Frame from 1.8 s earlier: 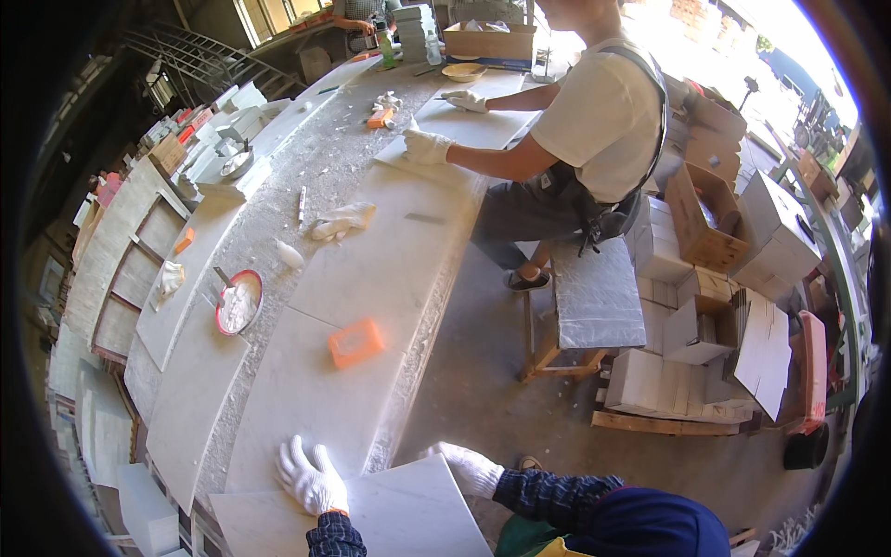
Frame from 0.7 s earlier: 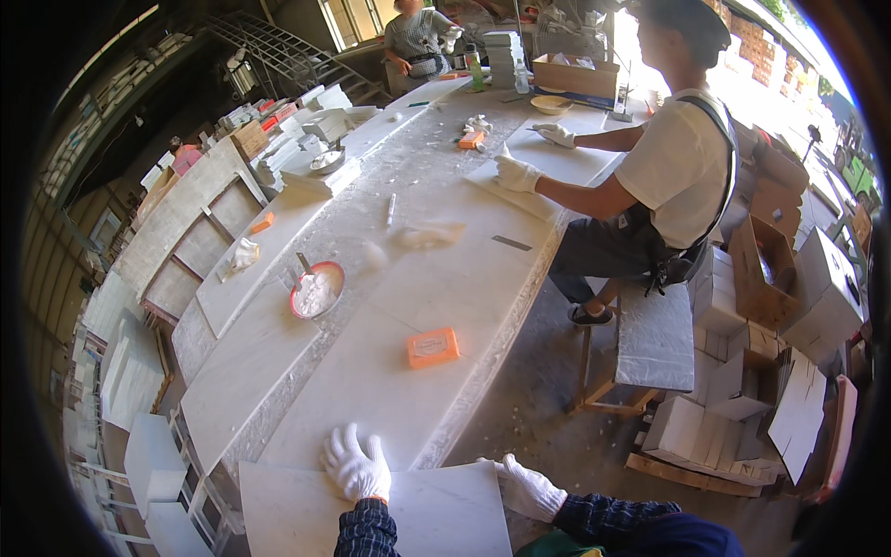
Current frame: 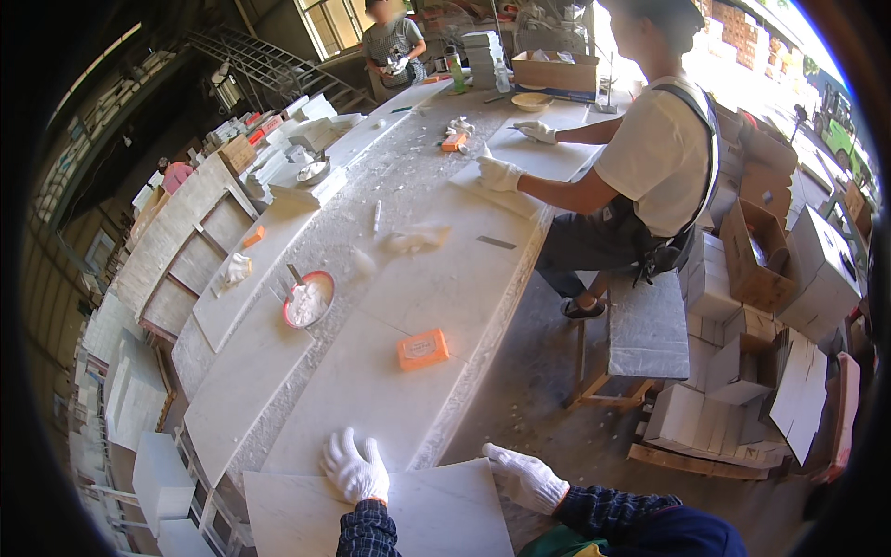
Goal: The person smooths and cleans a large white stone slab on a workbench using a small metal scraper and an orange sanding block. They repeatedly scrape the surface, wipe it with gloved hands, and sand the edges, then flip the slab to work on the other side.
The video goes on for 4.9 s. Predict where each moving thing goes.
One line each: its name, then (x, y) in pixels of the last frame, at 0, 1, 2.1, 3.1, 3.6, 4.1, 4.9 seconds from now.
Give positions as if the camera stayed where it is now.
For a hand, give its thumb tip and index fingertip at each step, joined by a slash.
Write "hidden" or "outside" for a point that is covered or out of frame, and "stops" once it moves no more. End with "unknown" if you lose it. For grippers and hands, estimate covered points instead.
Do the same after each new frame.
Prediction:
right hand: (497, 453)/(482, 451) (501, 427)/(486, 422) (495, 454)/(475, 460) (505, 454)/(485, 456) (508, 444)/(489, 441) (527, 424)/(503, 416) (504, 440)/(478, 455)

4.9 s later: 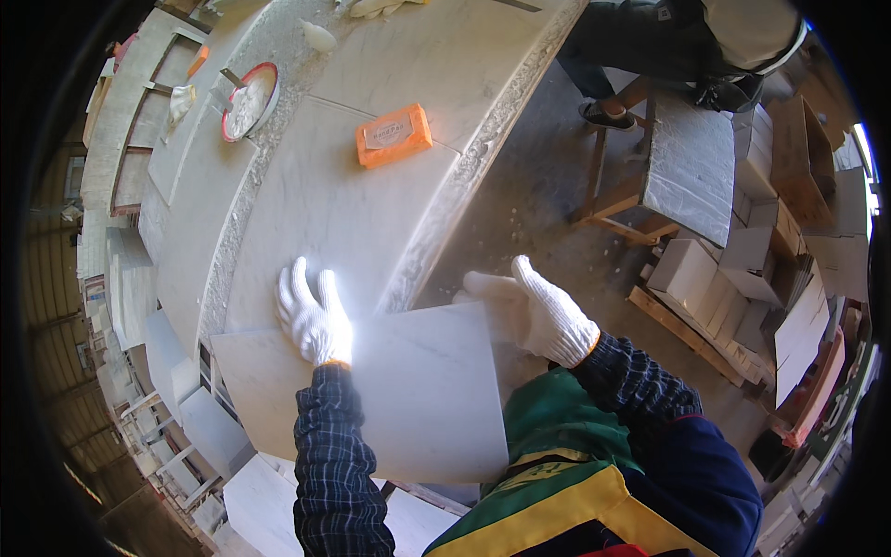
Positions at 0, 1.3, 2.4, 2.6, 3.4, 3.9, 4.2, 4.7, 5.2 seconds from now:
large white marble slab: (362, 394) (365, 398) (369, 397) (370, 397) (368, 387) (362, 390) (361, 387) (354, 368) (349, 356)
left hand: (326, 275)/(296, 262) (324, 283)/(296, 270) (315, 276)/(288, 265) (318, 271)/(290, 262) (342, 258)/(309, 246) (345, 259)/(312, 247) (347, 257)/(316, 243) (284, 387)/(262, 375) (280, 428)/(264, 426)
right hand: (506, 272)/(470, 287) (498, 287)/(473, 297) (474, 300)/(456, 298) (477, 315)/(467, 308) (500, 257)/(496, 254) (552, 244)/(531, 260) (534, 391)/(526, 382) (519, 369)/(515, 363) (502, 305)/(502, 308)

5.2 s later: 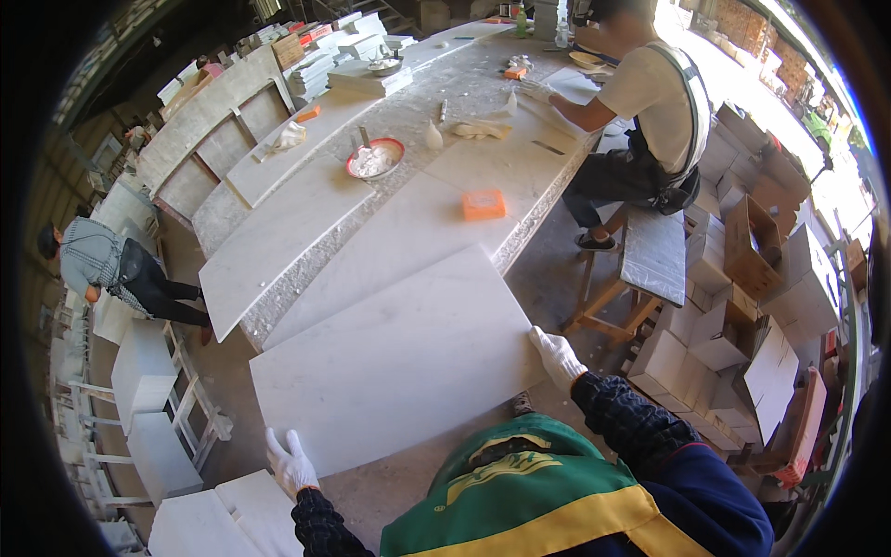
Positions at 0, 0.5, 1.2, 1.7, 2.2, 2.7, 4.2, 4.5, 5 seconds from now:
large white marble slab: (397, 365) (390, 366) (388, 366) (400, 393) (392, 366) (400, 394) (406, 366) (404, 362) (397, 353)
left hand: (288, 434)/(266, 431) (285, 447)/(266, 446) (276, 465)/(256, 465) (266, 468)/(269, 470) (267, 465)/(271, 468) (267, 464)/(269, 465) (312, 400)/(288, 396) (416, 328)/(385, 315) (524, 269)/(501, 248)
right hand: (530, 330)/(524, 344) (523, 327)/(521, 340) (509, 359)/(509, 350) (524, 304)/(523, 291) (500, 271)/(476, 244) (501, 256)/(484, 231) (529, 374)/(522, 374) (560, 326)/(551, 327) (508, 191)/(498, 190)

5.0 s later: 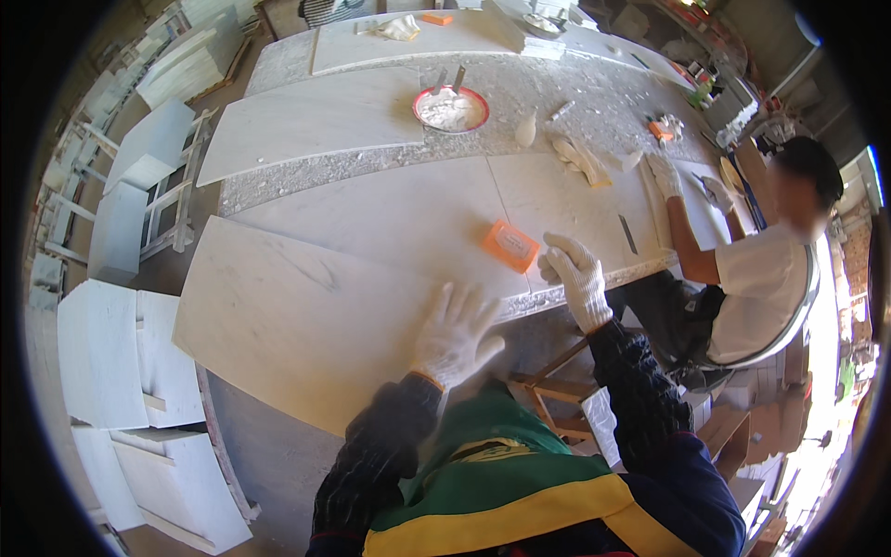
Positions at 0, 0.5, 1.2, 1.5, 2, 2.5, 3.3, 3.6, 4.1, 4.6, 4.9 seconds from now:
small metal scraper: hidden hidden (431, 298) (437, 294) (475, 278) (441, 292) (453, 294) stops
left hand: (498, 339)/(495, 302) (391, 346)/(368, 319) (407, 284)/(420, 280) (413, 283)/(419, 282) (360, 342)/(348, 333) (371, 353)/(356, 334) stops
right hand: (550, 251)/(543, 239) (464, 135)/(457, 131) (462, 305)/(438, 296) (467, 310)/(439, 278) (498, 283)/(487, 273) (461, 277)/(444, 281) (473, 280)/(455, 286) stops

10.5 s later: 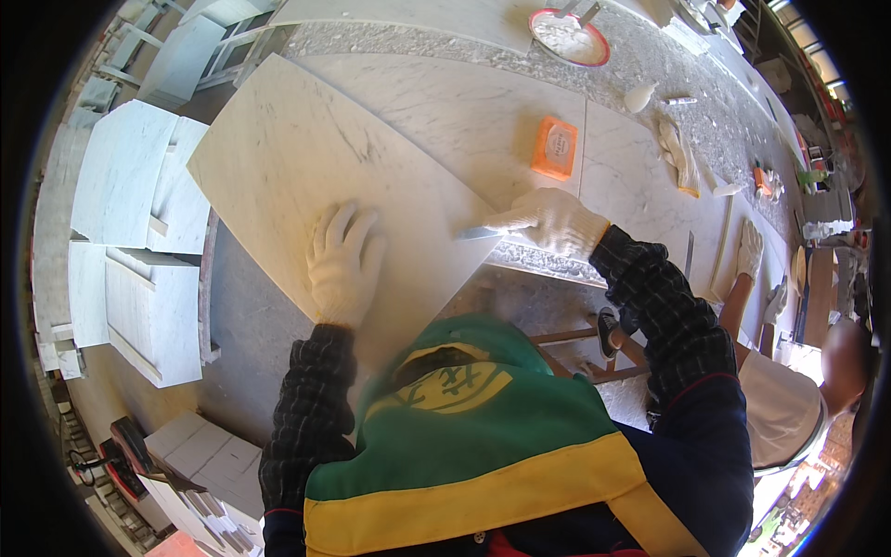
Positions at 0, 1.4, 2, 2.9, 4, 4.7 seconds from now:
small metal scraper: (483, 231) (488, 220) (493, 229) (599, 216) hidden hidden
orange sanding block: (555, 146) (555, 146) (555, 146) (555, 146) (556, 142) (514, 323)
left hand: (378, 241)/(370, 217) (411, 206)/(408, 172) (411, 206)/(408, 172) (400, 191)/(399, 159) (401, 184)/(402, 152) (376, 288)/(382, 249)
right hand: (517, 220)/(489, 218) (521, 219)/(500, 210) (524, 231)/(505, 220) (612, 246)/(614, 217) (536, 158)/(568, 130) (501, 336)/(518, 293)

